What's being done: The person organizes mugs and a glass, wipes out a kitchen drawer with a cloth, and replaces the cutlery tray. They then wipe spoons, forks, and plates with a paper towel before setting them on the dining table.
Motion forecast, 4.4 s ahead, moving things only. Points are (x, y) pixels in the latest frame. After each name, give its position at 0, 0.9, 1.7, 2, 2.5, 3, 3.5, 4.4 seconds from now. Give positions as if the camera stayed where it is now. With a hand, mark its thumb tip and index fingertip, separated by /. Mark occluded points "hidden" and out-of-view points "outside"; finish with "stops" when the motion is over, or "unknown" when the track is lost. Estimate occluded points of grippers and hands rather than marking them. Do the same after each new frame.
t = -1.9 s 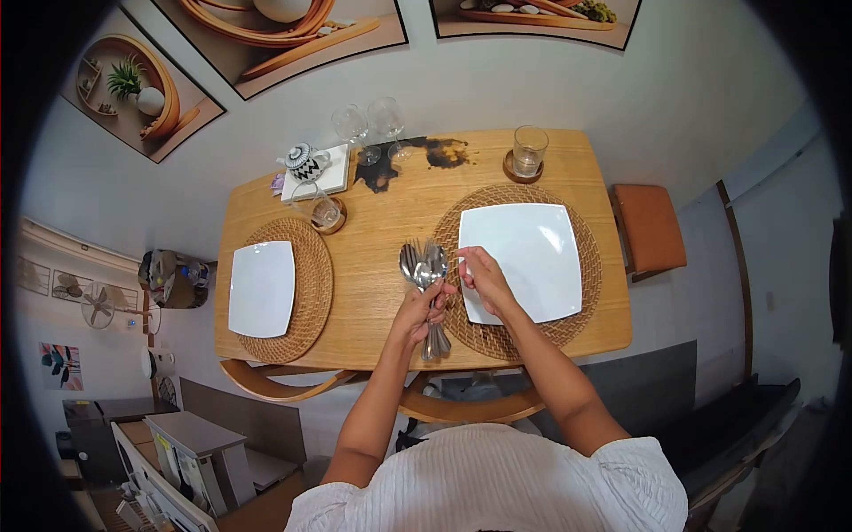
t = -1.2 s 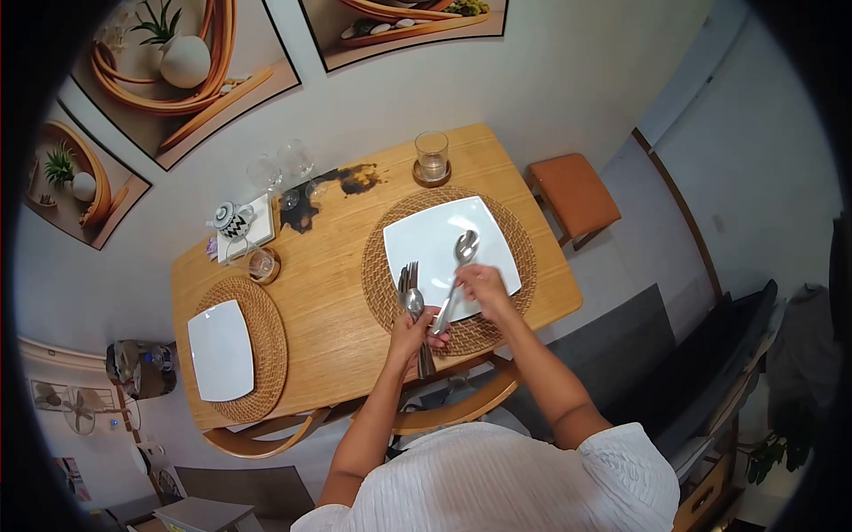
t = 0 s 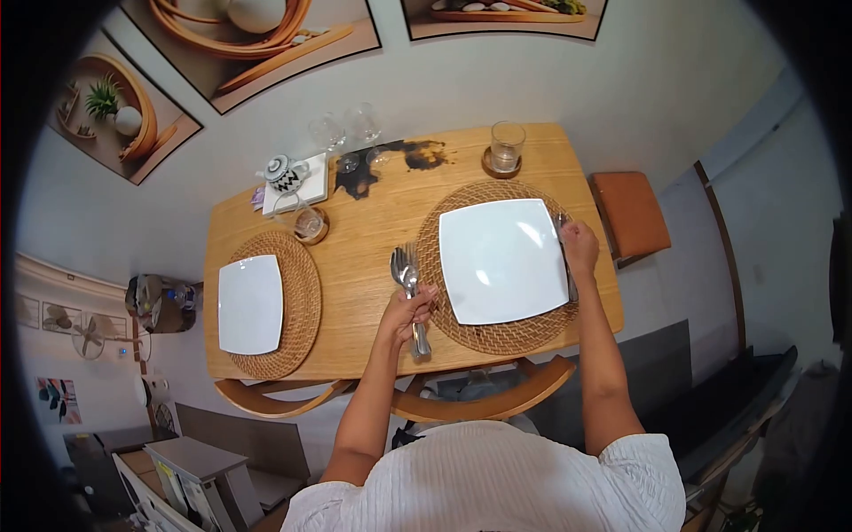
bunch of metal cutlery: (411, 298) (398, 354) (413, 268) (417, 268) (418, 270) (343, 356) (238, 426) (205, 369)
metal spoon: hidden (405, 259) (436, 275) stops
crumpled white paper towel: hidden (402, 212) hidden hidden hidden (351, 310) (221, 380) (197, 326)
left hand: (430, 285)/(432, 287) (413, 347)/(417, 355) (433, 276)/(426, 276) (438, 277)/(431, 277) (436, 276)/(432, 277) (348, 341)/(364, 346) (237, 422)/(245, 423) (209, 376)/(218, 380)
right hand: (563, 228)/(567, 229) (402, 203)/(400, 205) (535, 232)/(543, 226) (550, 265)/(564, 263) (557, 265)/(569, 260) (351, 304)/(346, 298) (223, 377)/(217, 377) (195, 323)/(194, 322)

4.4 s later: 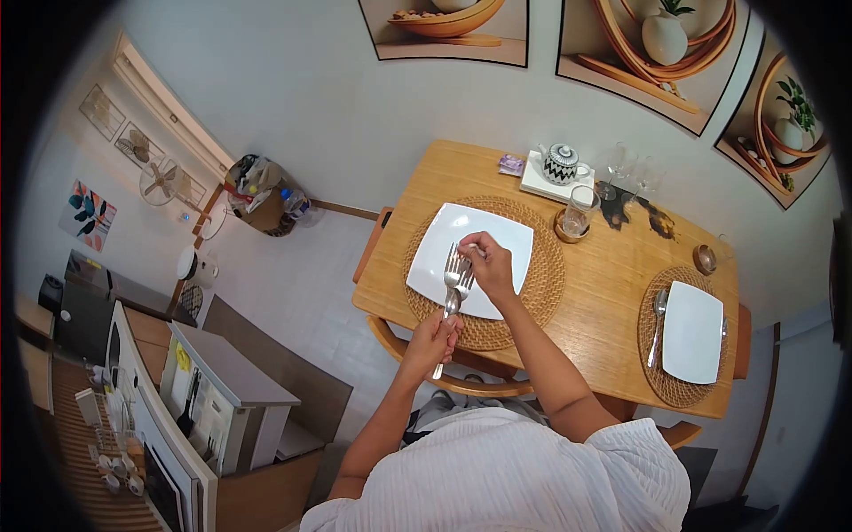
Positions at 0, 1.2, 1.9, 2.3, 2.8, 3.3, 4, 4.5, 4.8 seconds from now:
bunch of metal cutlery: (451, 303) (410, 248) (422, 265) (363, 302) (322, 313) (250, 339) (177, 379) (185, 404) (200, 435)
metal fork: (465, 282) (416, 242) (432, 253) (424, 252) (430, 254) (430, 254) hidden hidden hidden
crumpled white paper towel: (466, 249) hidden (454, 212) (442, 206) (340, 255) (240, 314) (159, 343) (175, 358) (182, 361)
left hand: (455, 314)/(461, 325) (415, 253)/(419, 256) (421, 270)/(429, 277) (369, 305)/(376, 311) (327, 320)/(340, 322) (246, 344)/(258, 341) (176, 368)/(181, 370) (184, 403)/(185, 401) (198, 435)/(201, 434)
right hand: (467, 244)/(464, 242) (520, 284)/(523, 283) (443, 216)/(445, 215) (436, 206)/(440, 205) (439, 211)/(447, 206) (235, 315)/(236, 315) (161, 344)/(156, 347) (175, 360)/(173, 361) (182, 358)/(179, 363)

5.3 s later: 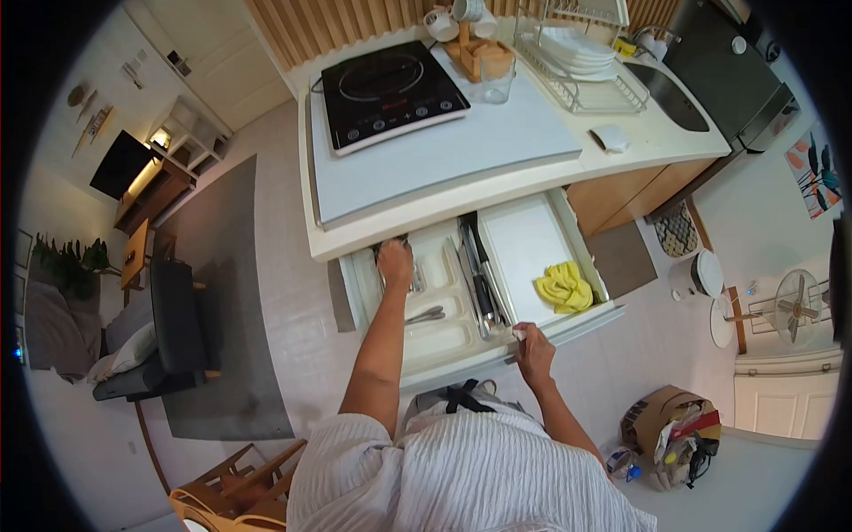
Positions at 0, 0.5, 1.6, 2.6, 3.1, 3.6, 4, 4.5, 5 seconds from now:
crumpled white paper towel: (519, 334) (518, 334) (551, 322) (679, 274) (666, 242) (629, 227) (633, 250) (644, 248) (638, 235)
left hand: (408, 242)/(400, 245) (414, 299)/(416, 299) (399, 316)/(403, 316) (573, 282)/(566, 271) (621, 197)/(620, 187) (601, 261)/(598, 253) (599, 303)/(594, 296) (596, 296)/(589, 291) (586, 285)/(579, 281)
right hand: (525, 335)/(520, 325) (525, 333)/(519, 325) (555, 327)/(551, 313) (679, 273)/(679, 267) (664, 241)/(663, 238) (625, 225)/(621, 221) (631, 254)/(627, 251) (641, 250)/(637, 248) (636, 237)/(631, 234)

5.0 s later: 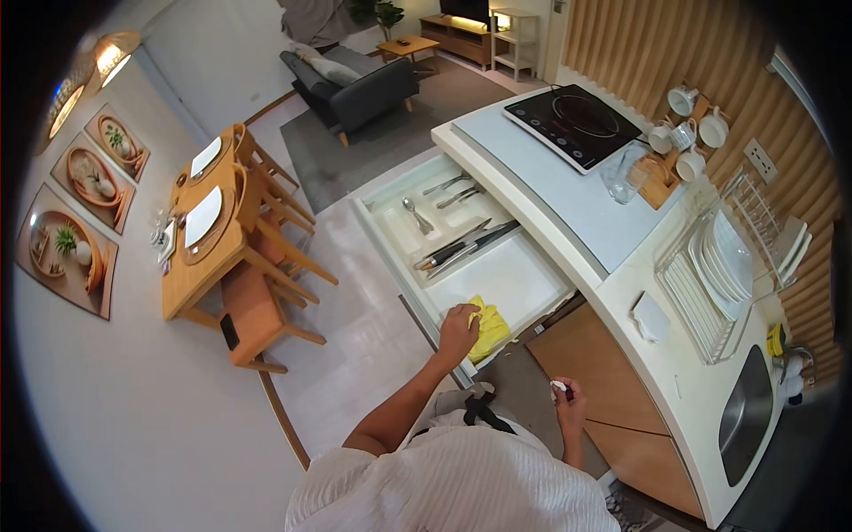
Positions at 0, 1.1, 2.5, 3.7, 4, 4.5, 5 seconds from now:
metal spoon: hidden hidden (401, 173) (201, 199) stops
crumpled white paper towel: (559, 387) (475, 297) hidden hidden hidden hidden hidden
left hand: (476, 316)/(477, 307) (382, 281)/(386, 274) (257, 192)/(258, 190) (219, 215)/(220, 219) (217, 212)/(218, 218) (211, 231)/(212, 233) (204, 237)/(205, 240)
right hand: (556, 385)/(556, 378) (473, 292)/(476, 283) (409, 166)/(407, 169) (202, 200)/(203, 199) (202, 202)/(203, 201) (199, 199)/(200, 197) (206, 199)/(206, 197)

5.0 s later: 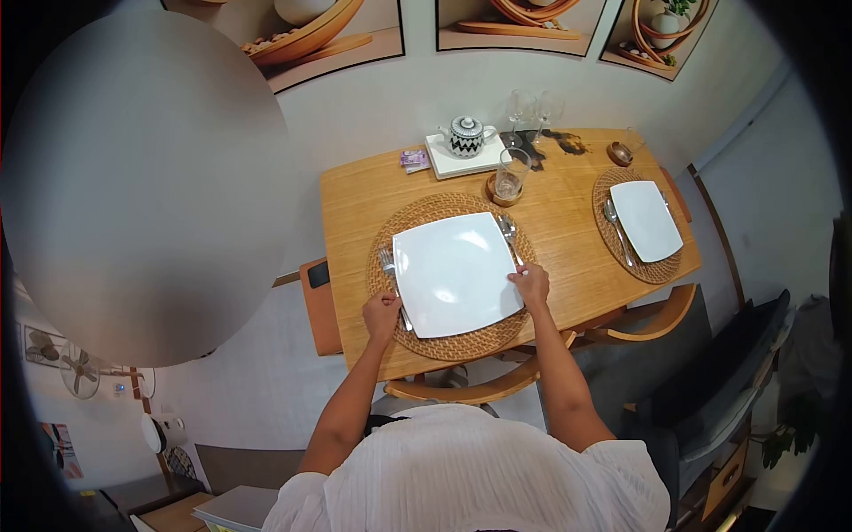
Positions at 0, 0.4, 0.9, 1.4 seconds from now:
left hand: (398, 294)/(394, 295) (396, 294)/(389, 294) (376, 307)/(375, 305) (246, 395)/(244, 395)
right hand: (509, 274)/(519, 268) (508, 273)/(517, 268) (522, 259)/(525, 263) (413, 243)/(419, 249)

